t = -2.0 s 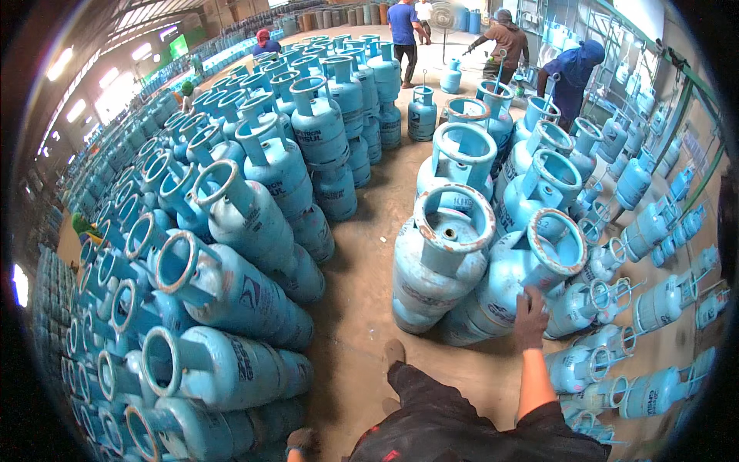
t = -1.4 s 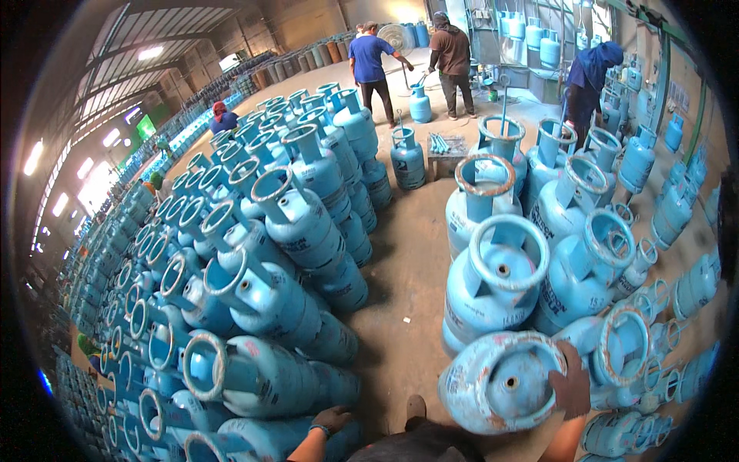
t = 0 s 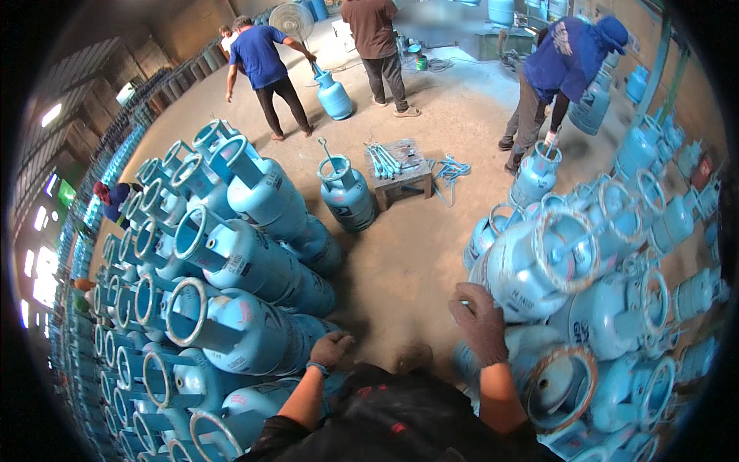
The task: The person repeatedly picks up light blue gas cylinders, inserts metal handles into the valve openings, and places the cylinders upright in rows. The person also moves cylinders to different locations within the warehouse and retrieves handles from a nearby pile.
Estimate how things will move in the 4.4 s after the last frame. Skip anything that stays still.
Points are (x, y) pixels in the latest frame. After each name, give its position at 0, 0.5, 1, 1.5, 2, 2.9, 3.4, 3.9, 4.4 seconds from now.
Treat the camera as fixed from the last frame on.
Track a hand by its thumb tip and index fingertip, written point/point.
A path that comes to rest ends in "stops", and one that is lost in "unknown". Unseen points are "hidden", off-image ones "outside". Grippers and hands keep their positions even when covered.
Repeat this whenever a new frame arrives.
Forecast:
blue metal rod handle with ring: hidden hidden hidden hidden (384, 171) (349, 187) (277, 286) (326, 433) outside
blue metal rod handle with ring: hidden hidden hidden hidden (387, 172) (348, 180) (279, 278) (316, 397) outside
left hand: (351, 339)/(348, 337) (294, 208)/(294, 208) (248, 154)/(235, 157) (239, 164)/(231, 176) (229, 166)/(229, 177) (332, 171)/(315, 177) (275, 275)/(255, 292) (312, 426)/(320, 447) outside
right hand: (454, 305)/(459, 292) (465, 263)/(472, 260) (462, 268)/(472, 270) (382, 166)/(387, 168) (376, 169)/(384, 172) (349, 186)/(346, 184) (293, 296)/(285, 301) (341, 420)/(339, 423) outside

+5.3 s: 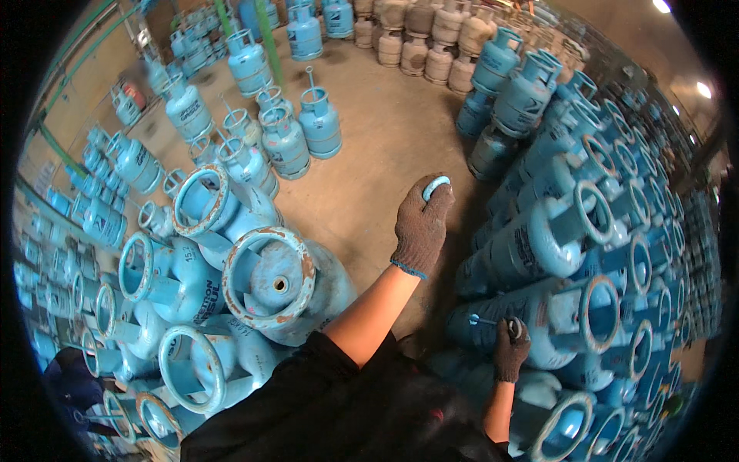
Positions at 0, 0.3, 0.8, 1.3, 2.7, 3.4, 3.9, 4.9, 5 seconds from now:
blue metal rod handle with ring: (436, 191) (412, 136) (351, 103) (249, 104) (164, 158) (169, 160) (163, 160) (158, 177) (162, 178)
blue metal rod handle with ring: (495, 323) (494, 252) (496, 197) hidden (92, 186) (106, 235) (105, 244) (110, 256) (113, 257)
left hand: (447, 189)/(445, 182) (418, 131)/(416, 130) (348, 89)/(347, 87) (230, 103)/(229, 108) (157, 146)/(166, 175) (168, 153)/(170, 146) (165, 161)/(156, 163) (151, 185)/(137, 198) (151, 189)/(140, 204)
right hand: (504, 323)/(508, 322) (510, 241)/(509, 250) (507, 184)/(508, 193) (440, 170)/(439, 168) (83, 151)/(84, 160) (97, 238)/(97, 245) (87, 252)/(86, 272) (94, 270)/(88, 278) (89, 277)/(88, 274)

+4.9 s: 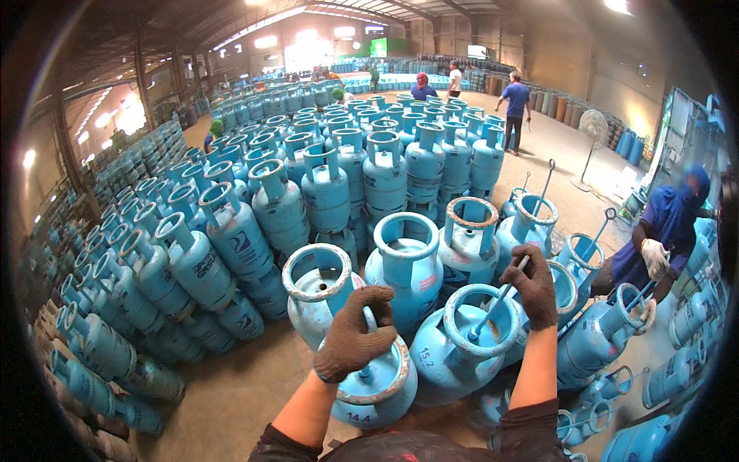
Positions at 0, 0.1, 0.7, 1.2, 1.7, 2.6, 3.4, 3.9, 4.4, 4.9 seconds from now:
blue metal rod handle with ring: (369, 335) (364, 335) (357, 336) (359, 341) (353, 340) (362, 337) (352, 344) (355, 347) (359, 336) (362, 344)
left hand: (390, 337)/(385, 294) (382, 325)/(377, 284) (378, 312)/(350, 274) (379, 314)/(384, 287) (382, 332)/(357, 283) (396, 307)/(380, 273) (345, 312)/(372, 295) (374, 321)/(385, 297) (378, 307)/(340, 274) (362, 315)/(353, 296)
right hand: (503, 263)/(517, 256) (508, 255)/(524, 264) (512, 249)/(516, 241) (521, 254)/(512, 253) (535, 259)/(526, 257) (521, 248)/(511, 243) (547, 257)/(521, 248) (513, 252)/(513, 243) (501, 252)/(499, 245) (499, 250)/(498, 245)

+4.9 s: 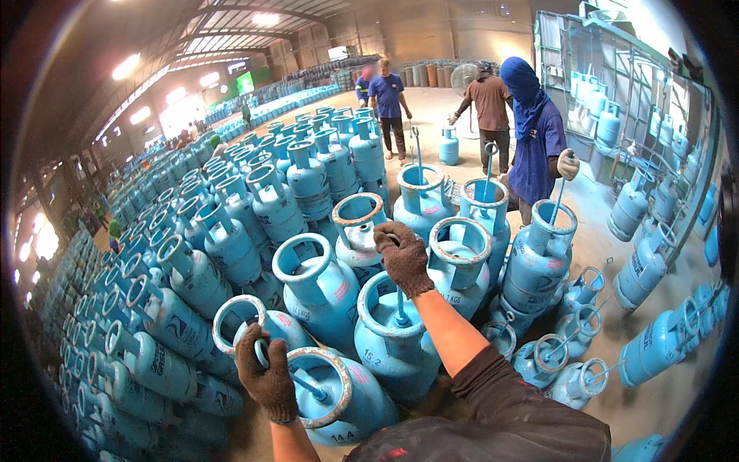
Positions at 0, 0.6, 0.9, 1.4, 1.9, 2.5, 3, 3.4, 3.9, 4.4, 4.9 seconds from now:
light blue gas cylinder marked 14.4: (337, 398) (337, 398) (337, 398) (337, 398) (331, 395) (348, 433) outside outside outside outside outside
blue metal rod handle with ring: (289, 372) (291, 372) (289, 370) (288, 371) (333, 364) (389, 417) outside outside outside hidden hidden
left hand: (276, 347)/(260, 334) (292, 339)/(261, 330) (289, 360)/(275, 337) (277, 351)/(268, 326) (238, 357)/(245, 325) (264, 350)/(257, 340) (268, 340)/(264, 326) (265, 328)/(256, 317) (257, 304)/(254, 295) (265, 309)/(279, 305) (276, 304)/(294, 310)
right hand: (377, 235)/(376, 231) (395, 215)/(382, 233) (397, 210)/(386, 224) (415, 232)/(417, 220) (274, 404)/(286, 379) (281, 415)/(305, 420) outside outside outside unknown

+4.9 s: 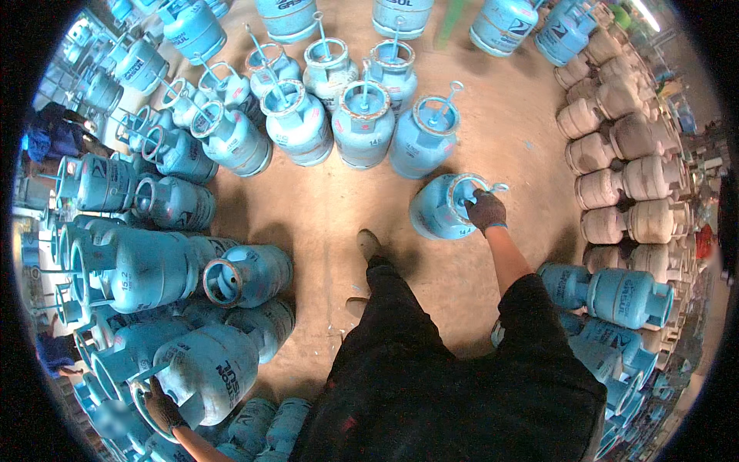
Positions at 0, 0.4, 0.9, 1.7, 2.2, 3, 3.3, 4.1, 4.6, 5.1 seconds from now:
light blue gas cylinder marked 14.4: (448, 207) (457, 205) (481, 216) (480, 215) (503, 168) (481, 92) (476, 90) (485, 102) (448, 90) (448, 90)
blue metal rod handle with ring: (487, 193) (479, 195) (518, 235) (537, 243) (558, 174) (513, 49) (509, 43) (530, 56) (455, 55) (455, 55)
left hand: (156, 397)/(148, 377) (167, 399)/(148, 400) (335, 366)/(338, 362) (316, 239)/(316, 234) (327, 243)/(324, 241) (407, 249)/(402, 249) (437, 250)/(425, 249) (417, 211)/(406, 206) (427, 251)/(426, 247) (447, 258)/(431, 260)
right hand: (468, 202)/(476, 193) (481, 187)/(484, 190) (526, 249)/(528, 251) (546, 264)/(553, 264) (567, 190)/(568, 198) (513, 48)/(516, 59) (506, 44)/(513, 56) (542, 82)/(548, 95) (541, 89)/(545, 106) (475, 38)/(477, 42)

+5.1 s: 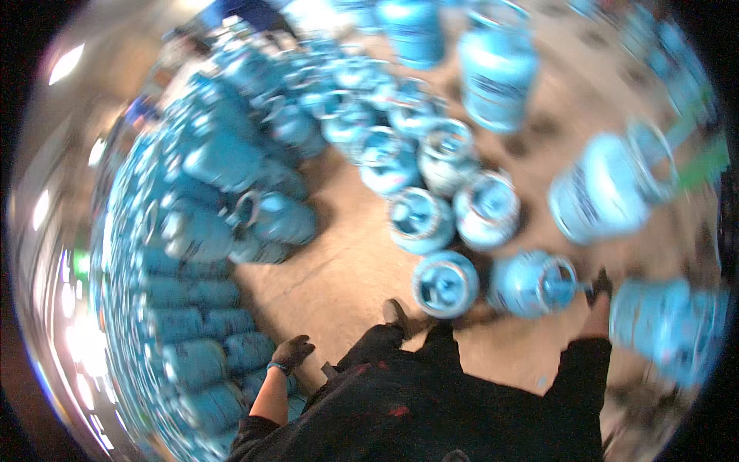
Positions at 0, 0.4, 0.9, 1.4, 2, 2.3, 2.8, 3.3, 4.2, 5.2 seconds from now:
light blue gas cylinder marked 15.2: (219, 157) (219, 157) (219, 157) (219, 157) (216, 150) (230, 158) (269, 174) (371, 275) (389, 305) (389, 305)
blue metal rod handle with ring: hidden hidden (162, 127) (162, 127) (181, 117) (210, 137) (271, 178) (359, 309) (356, 319) (356, 319)
left hand: (309, 351)/(308, 340) (332, 390)/(335, 389) (239, 311)/(239, 309) (155, 219)/(149, 218) (162, 213)/(164, 222) (166, 218)/(163, 221) (164, 221)/(164, 221) (168, 212)/(171, 218) (170, 209)/(175, 211) (200, 269)/(194, 258)
right hand: (599, 263)/(602, 267) (519, 276)/(536, 264) (426, 308)/(435, 292) (268, 162)/(273, 155) (182, 155)/(190, 143) (197, 176)/(208, 162) (248, 175)/(255, 177) (351, 264)/(353, 271) (349, 353)/(367, 364) (331, 347)/(342, 346)

